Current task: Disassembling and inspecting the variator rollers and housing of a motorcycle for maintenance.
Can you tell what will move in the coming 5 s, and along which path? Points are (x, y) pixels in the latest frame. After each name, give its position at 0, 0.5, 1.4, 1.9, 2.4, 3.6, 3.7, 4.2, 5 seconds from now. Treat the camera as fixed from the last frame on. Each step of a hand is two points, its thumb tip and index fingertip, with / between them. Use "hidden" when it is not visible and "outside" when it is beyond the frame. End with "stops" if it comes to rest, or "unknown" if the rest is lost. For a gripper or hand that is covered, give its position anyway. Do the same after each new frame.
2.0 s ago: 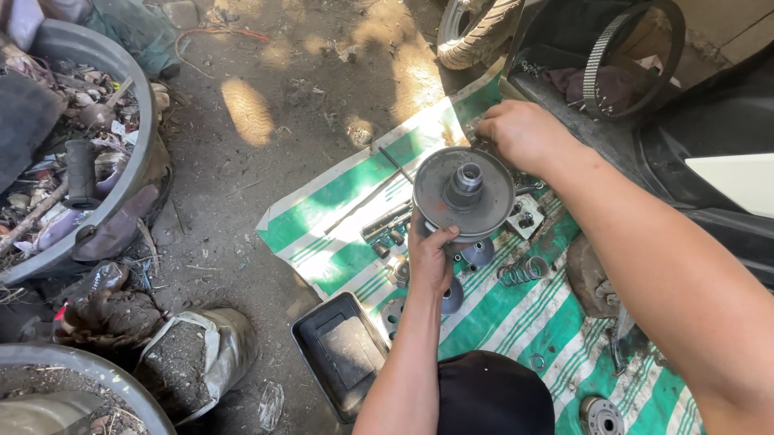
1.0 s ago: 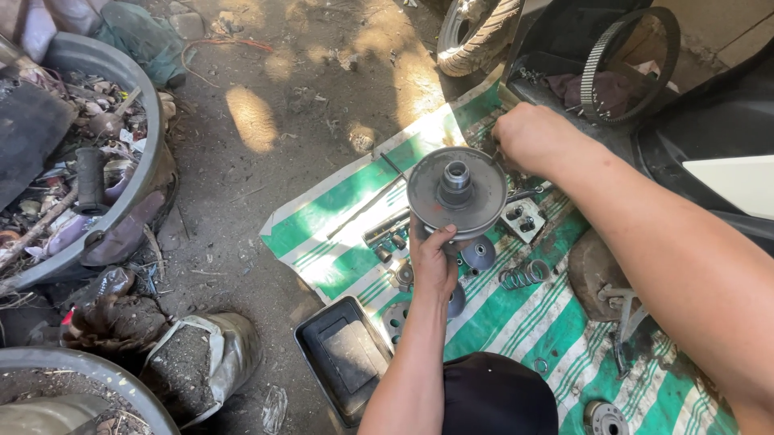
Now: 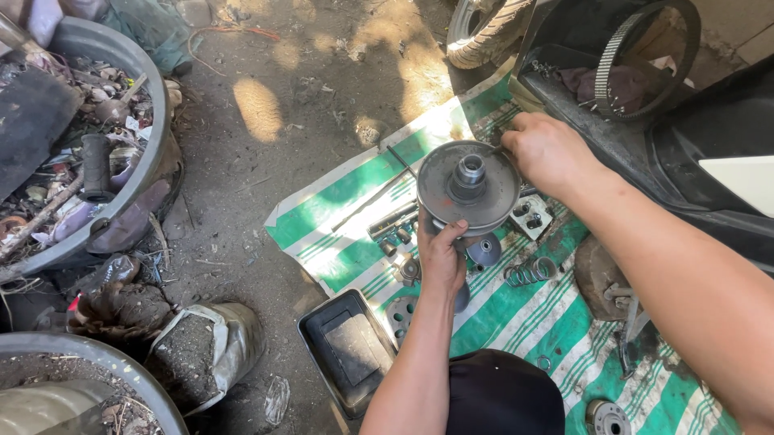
round metal variator pulley with central hub: (468, 186) (479, 191) (485, 193) (491, 195) (496, 199) (487, 195) (491, 198) stops
left hand: (468, 222)/(439, 191) (471, 230)/(445, 195) (475, 233)/(453, 199) (481, 236)/(461, 205) (487, 236)/(466, 205) (489, 229)/(455, 194) stops
right hand: (510, 147)/(518, 151) (502, 134)/(511, 141) (500, 129)/(513, 139) (506, 127)/(512, 142) (486, 131)/(490, 147) (549, 165)/(551, 169) (549, 167)/(552, 171) (550, 165)/(554, 168) (557, 190)/(563, 188)

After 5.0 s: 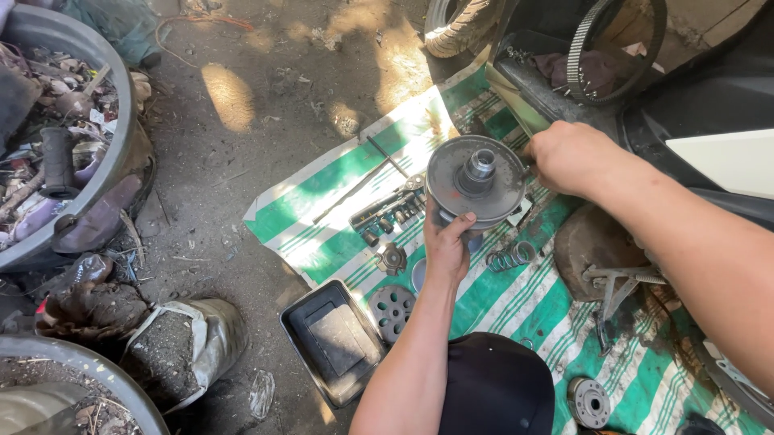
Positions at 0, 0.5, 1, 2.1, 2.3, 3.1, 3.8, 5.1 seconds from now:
left hand: (475, 215)/(442, 182) (479, 218)/(446, 179) (481, 217)/(443, 182) (486, 215)/(448, 183) (492, 218)/(455, 185) (492, 227)/(455, 188) (479, 243)/(453, 192) (479, 237)/(453, 197)
right hand: (537, 170)/(543, 168) (545, 180)/(538, 175) (536, 180)/(536, 181) (539, 170)/(550, 172) (540, 180)/(551, 181) (541, 201)/(549, 201) (526, 222)/(527, 223) (473, 217)/(477, 220)

